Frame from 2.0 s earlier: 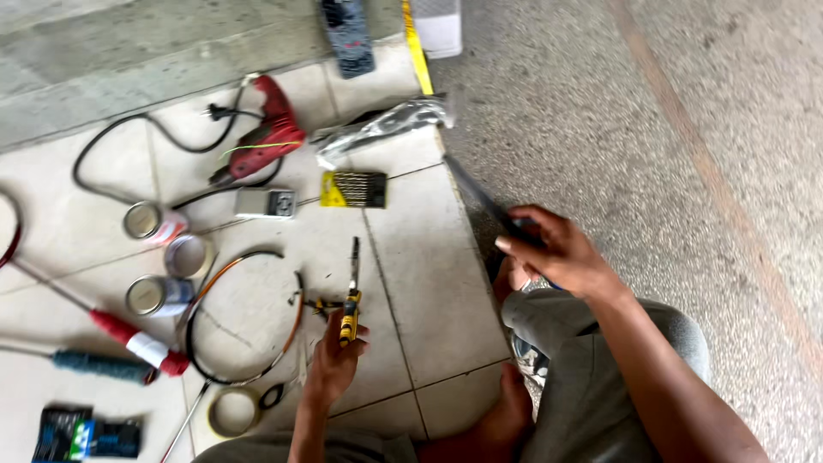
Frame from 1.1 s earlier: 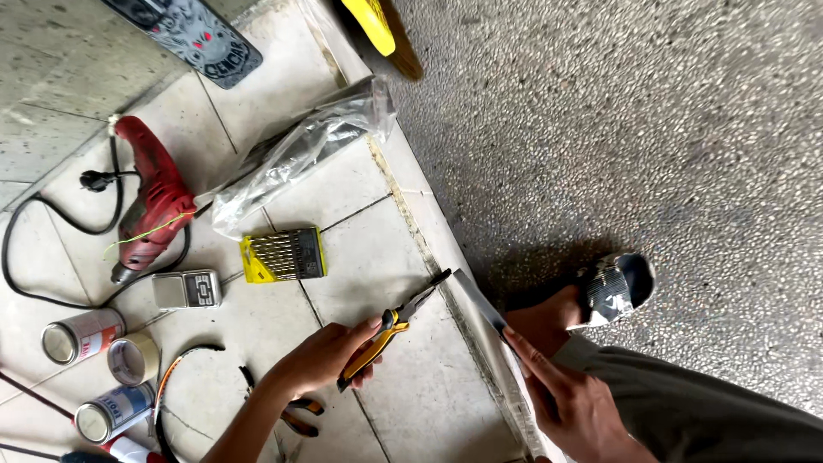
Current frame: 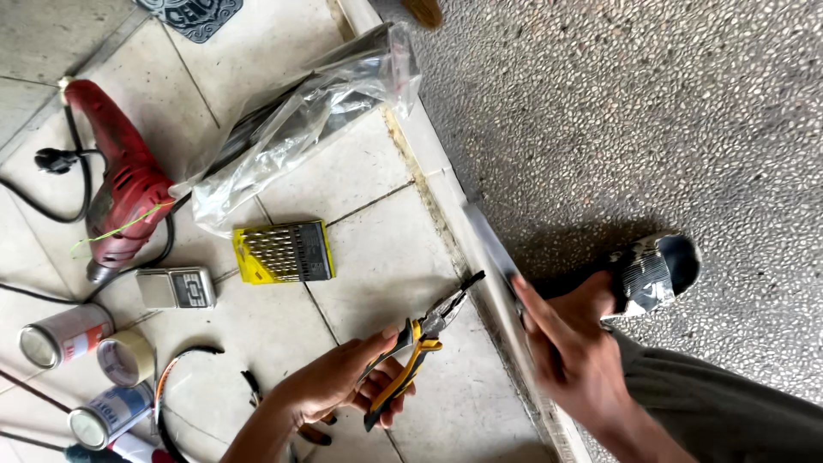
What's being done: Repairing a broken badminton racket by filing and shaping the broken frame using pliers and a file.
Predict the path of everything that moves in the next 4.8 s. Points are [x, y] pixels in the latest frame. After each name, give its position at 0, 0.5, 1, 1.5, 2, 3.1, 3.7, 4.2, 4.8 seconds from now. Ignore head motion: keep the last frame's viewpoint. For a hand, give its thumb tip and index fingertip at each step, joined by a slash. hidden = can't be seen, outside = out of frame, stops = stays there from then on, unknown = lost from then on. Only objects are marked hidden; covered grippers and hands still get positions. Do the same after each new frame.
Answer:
flat metal file with dark handle: [508, 270] [493, 260] [498, 246] [533, 327] [485, 264] [506, 337] [472, 277] [458, 271] [471, 242]
small black frame piece: [473, 279] [473, 274] [473, 272] [472, 279] [470, 275] [474, 271] [465, 282] [456, 280] [462, 273]
left hand: [394, 330]/[408, 397] [396, 327]/[422, 414] [397, 406]/[419, 368] [409, 404]/[387, 337] [416, 398]/[399, 349] [429, 401]/[396, 341] [414, 398]/[404, 358] [395, 393]/[394, 367] [390, 389]/[388, 360]
right hand: [540, 330]/[529, 284] [524, 308]/[513, 270] [536, 291]/[515, 258] [562, 388]/[553, 344] [521, 315]/[506, 281] [538, 393]/[523, 356] [517, 319]/[491, 284] [498, 305]/[472, 278] [502, 287]/[479, 255]

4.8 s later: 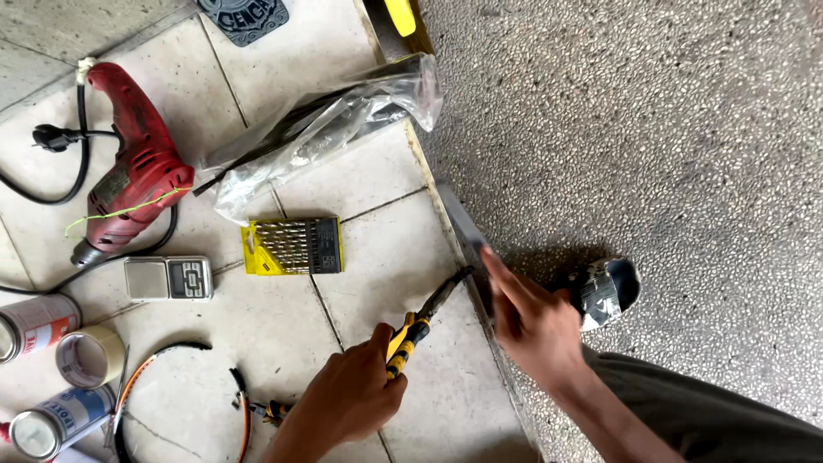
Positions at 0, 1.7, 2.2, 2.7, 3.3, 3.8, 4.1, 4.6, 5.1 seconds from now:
large yellow and black pliers: [413, 329] hidden [403, 323] [397, 310] [410, 327] stops
flat metal file with dark handle: [478, 243] [480, 289] [500, 325] [511, 311] [534, 321] [502, 286] [469, 284] [498, 314] [496, 315]
small black frame piece: [464, 273] hidden [460, 271] [453, 259] [467, 279] [468, 280] [472, 277] [459, 282] [459, 280]
right hand: [502, 284]/[487, 253] [512, 286]/[505, 242] [524, 367]/[510, 330] [530, 357]/[517, 321] [554, 376]/[548, 334] [519, 332]/[511, 297] [499, 320]/[482, 294] [525, 354]/[508, 323] [521, 356]/[504, 324]

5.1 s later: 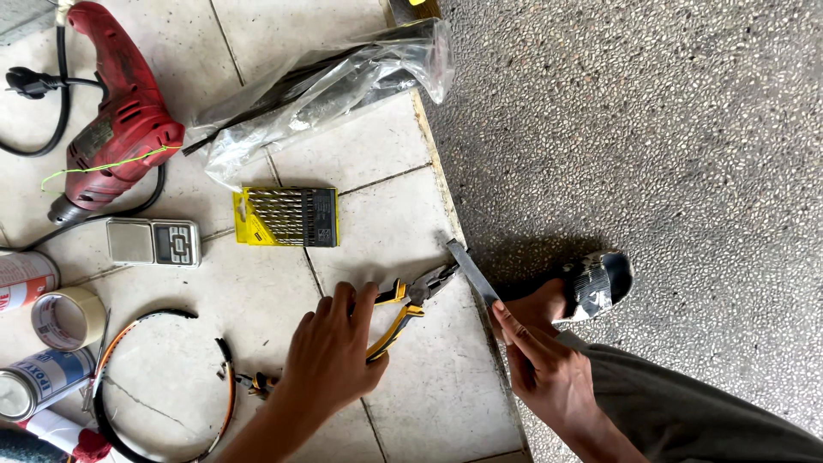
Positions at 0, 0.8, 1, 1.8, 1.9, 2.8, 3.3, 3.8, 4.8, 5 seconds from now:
large yellow and black pliers: [406, 301] [399, 287] [386, 276] [378, 272] [384, 280] [390, 284] [391, 285] [403, 301] [411, 305] [415, 310]
flat metal file with dark handle: [491, 298] [469, 268] [490, 256] [473, 261] [500, 288] [459, 277] [464, 285] [479, 305] [491, 314] [459, 265]
small black frame piece: [457, 262] [454, 239] [447, 237] [437, 249] [446, 256] [451, 259] [448, 260] [448, 267] [445, 272] [441, 280]
left hand: [390, 360]/[371, 289] [348, 333]/[365, 290] [329, 325]/[349, 283] [315, 308]/[350, 264] [318, 313]/[356, 267] [330, 298]/[365, 280] [329, 300]/[355, 290] [366, 336]/[365, 297] [384, 347]/[368, 309] [391, 350]/[371, 314]
right hand: [513, 340]/[499, 308] [490, 307]/[478, 279] [510, 304]/[504, 273] [502, 306]/[489, 278] [520, 330]/[508, 300] [492, 307]/[471, 284] [499, 320]/[480, 296] [509, 346]/[490, 317] [518, 362]/[502, 330] [489, 308]/[472, 280]

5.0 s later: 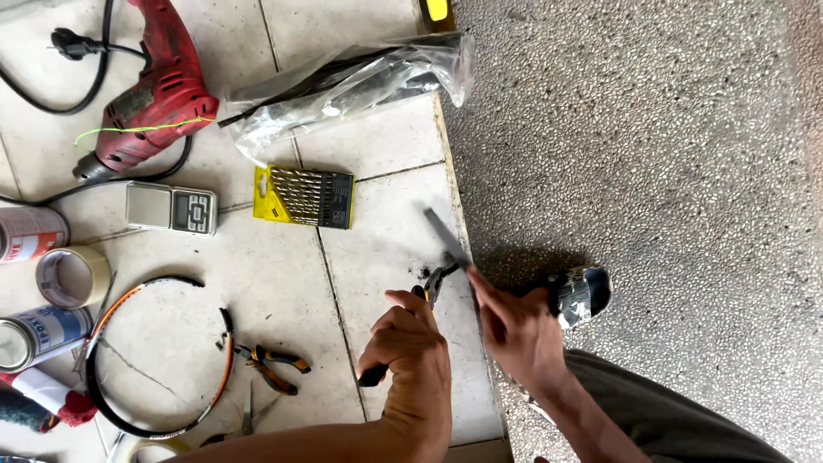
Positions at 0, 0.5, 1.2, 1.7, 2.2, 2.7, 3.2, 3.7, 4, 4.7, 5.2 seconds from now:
large yellow and black pliers: [423, 295] [424, 297] [419, 294] [417, 293] [418, 292] [411, 288] [400, 274] [397, 273] [392, 266] [393, 259] [417, 281]
flat metal file with dark handle: [463, 260] [464, 258] [478, 285] [479, 294] [483, 291] [495, 286] [491, 276] [495, 274] [481, 244] [518, 284] [560, 355]
small black frame piece: [450, 269] [450, 266] [445, 266] [442, 262] [444, 261] [446, 252] [450, 252] [455, 256] [455, 252] [457, 248] [463, 227]
left hand: [399, 329]/[382, 295] [402, 325]/[382, 291] [397, 321]/[381, 284] [398, 325]/[384, 284] [395, 325]/[385, 286] [365, 318]/[369, 275] [345, 301]/[348, 288] [355, 299]/[357, 273] [354, 288]/[365, 288] [360, 281]/[365, 285] [396, 323]/[414, 333]
right hand: [486, 302]/[475, 274] [487, 301]/[474, 273] [494, 334]/[485, 301] [490, 343]/[484, 307] [492, 343]/[487, 306] [510, 332]/[502, 301] [504, 321]/[497, 292] [505, 316]/[500, 285] [501, 293]/[497, 261] [523, 334]/[530, 293] [538, 372]/[519, 360]

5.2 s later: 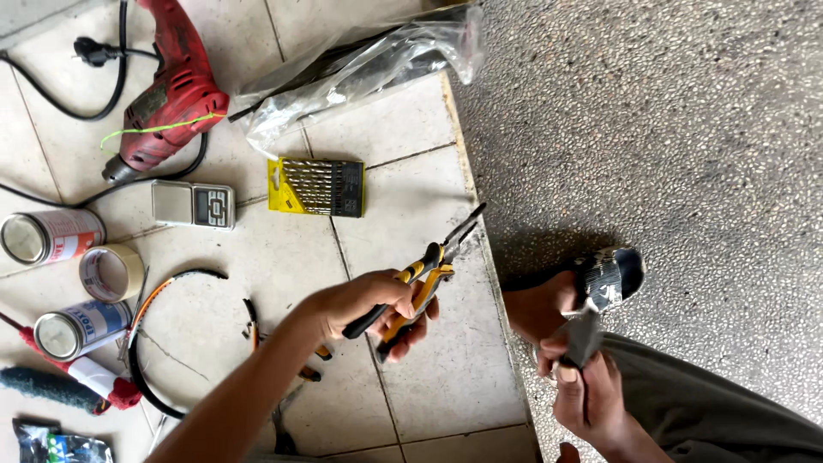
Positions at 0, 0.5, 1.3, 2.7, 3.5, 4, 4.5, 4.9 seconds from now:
large yellow and black pliers: [430, 270] [495, 248] [530, 257] [499, 268] [455, 387] [440, 362] [423, 345] [405, 324]
flat metal file with dark handle: [581, 342] [646, 347] [595, 288] [581, 287] [587, 314] [566, 273] [601, 262] [673, 274]
small black frame piece: [475, 213] [534, 193] [550, 196] [511, 186] [507, 294] [492, 338] [491, 334] [531, 344]
left hand: [409, 313]/[428, 322] [467, 292]/[500, 303] [512, 293]/[545, 293] [493, 342]/[522, 330] [448, 454]/[446, 420] [415, 408]/[404, 370] [394, 387]/[389, 315] [382, 372]/[386, 301]
right hand: [557, 360]/[538, 348] [587, 340]/[566, 356] [604, 325]/[586, 337] [571, 320]/[556, 326] [546, 361]/[541, 317] [499, 315]/[501, 313] [520, 312]/[526, 314] [573, 349]/[571, 333]

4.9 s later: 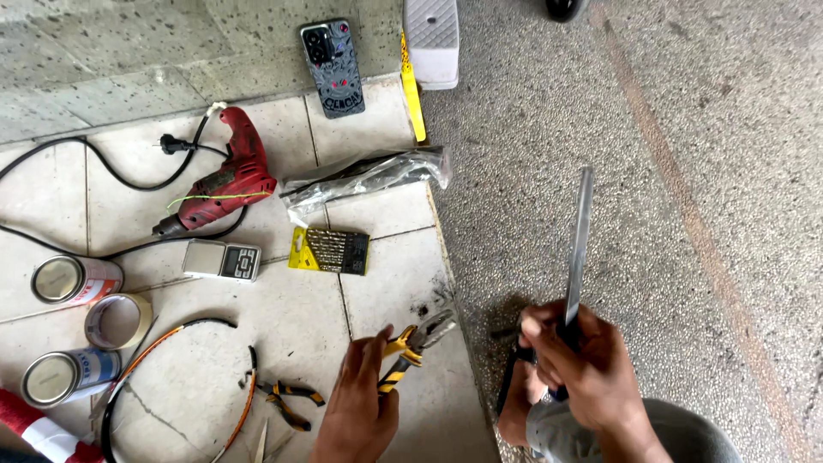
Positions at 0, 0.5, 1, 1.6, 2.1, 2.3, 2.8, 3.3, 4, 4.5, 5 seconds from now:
large yellow and black pliers: [405, 350] [394, 397] [405, 406] [394, 417] [380, 365] [383, 350] [427, 384] [427, 376] [431, 378] [434, 375] [446, 408]
flat metal file with dark handle: [575, 277] [591, 316] [555, 317] [560, 336] [562, 310] [571, 303] [599, 315] [589, 318] [573, 333] [548, 308] [521, 304]
small black frame piece: [504, 333] [501, 378] [479, 397] [477, 394] [484, 363] [484, 344] [490, 318] [481, 323] [480, 325] [477, 313] [496, 342]
left hand: [384, 394]/[392, 330] [424, 384]/[421, 374] [461, 402]/[449, 391] [455, 406]/[437, 393] [389, 389]/[393, 364] [376, 392]/[373, 350] [400, 421]/[426, 374] [407, 417]/[424, 379] [413, 421]/[429, 379] [410, 420]/[418, 400] [426, 462]/[465, 421]
right hand: [530, 329]/[528, 323] [529, 375]/[529, 364] [515, 385]/[516, 377] [510, 396]/[501, 381] [511, 370]/[511, 337] [513, 357]/[517, 336] [514, 344]/[522, 333] [500, 353]/[510, 346] [489, 360]/[500, 353] [490, 354]/[496, 327] [503, 328]/[487, 332]

